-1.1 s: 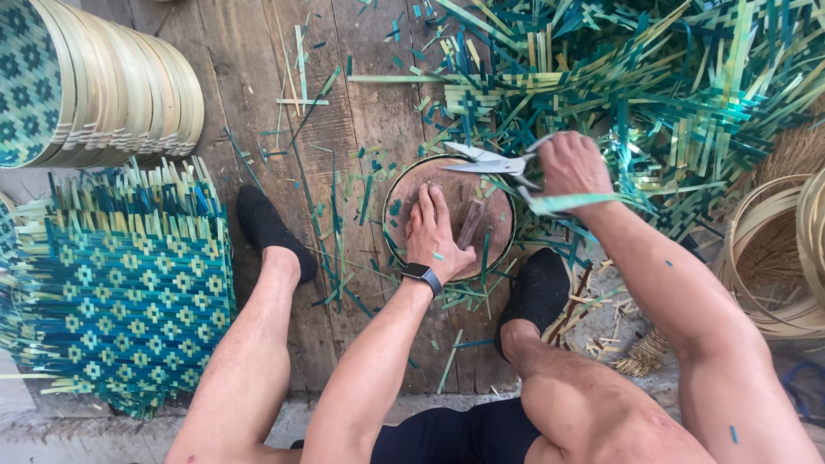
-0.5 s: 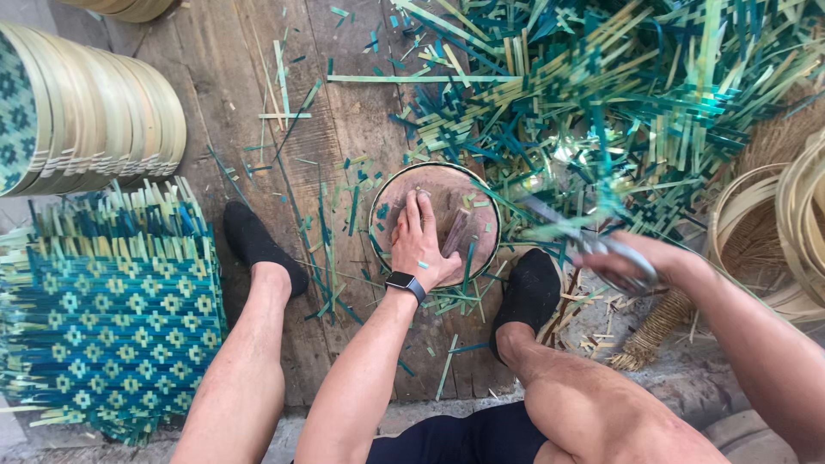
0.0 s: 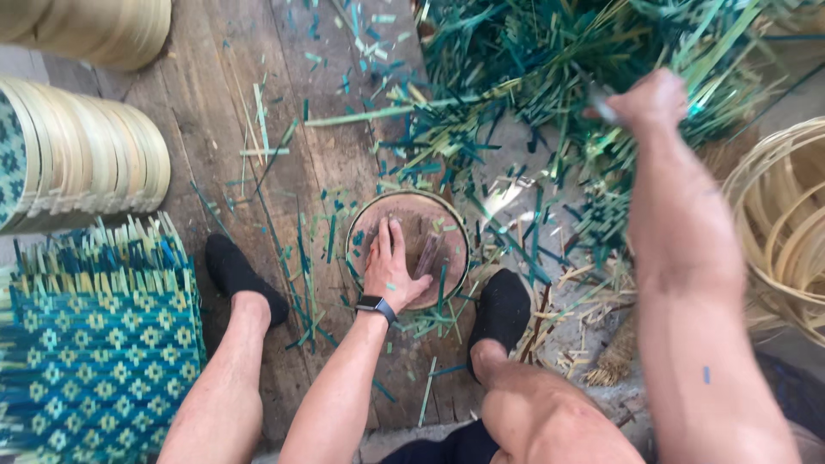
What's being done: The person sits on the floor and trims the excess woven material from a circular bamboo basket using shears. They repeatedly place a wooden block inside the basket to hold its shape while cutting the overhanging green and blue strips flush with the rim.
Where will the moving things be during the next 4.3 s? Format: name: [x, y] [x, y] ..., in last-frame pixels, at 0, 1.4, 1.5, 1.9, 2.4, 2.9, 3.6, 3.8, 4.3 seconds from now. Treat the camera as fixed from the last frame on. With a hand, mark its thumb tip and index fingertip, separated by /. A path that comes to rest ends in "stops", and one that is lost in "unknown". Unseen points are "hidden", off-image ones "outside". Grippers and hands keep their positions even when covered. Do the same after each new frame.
metal shears: [603, 106] [583, 66] [559, 66] [580, 256] [595, 248] stops
pile of green and blue bamboo offcuts: [599, 64] [623, 8] [611, 10] [611, 73] stops
left hand: [428, 280]/[392, 220] [432, 141]/[389, 106] [448, 145]/[411, 106] [437, 147]/[420, 106] [374, 225]/[362, 207] [420, 210]/[415, 203] [365, 250]/[361, 247] [379, 262]/[373, 263] [414, 289]/[409, 289]
right hand: [591, 110]/[634, 108] [578, 55]/[595, 49] [553, 77]/[577, 74] [567, 274]/[589, 275] [514, 247]/[518, 242] [468, 241]/[474, 242] [476, 255]/[480, 254] [484, 246]/[488, 240] [475, 247]/[489, 235]

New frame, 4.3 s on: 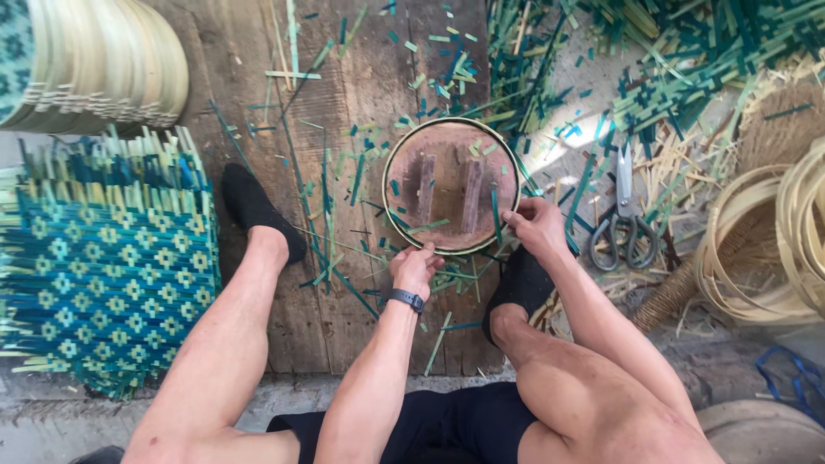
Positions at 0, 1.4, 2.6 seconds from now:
round wooden block: [451, 187] [567, 222] [425, 210]
shallow round woven bamboo basket: [451, 187] [388, 123] outside
left hand: [432, 242]/[425, 242] [361, 168]/[372, 172] [215, 253]/[162, 235]
right hand: [506, 208]/[522, 198] [618, 233]/[579, 189] [499, 219]/[490, 224]

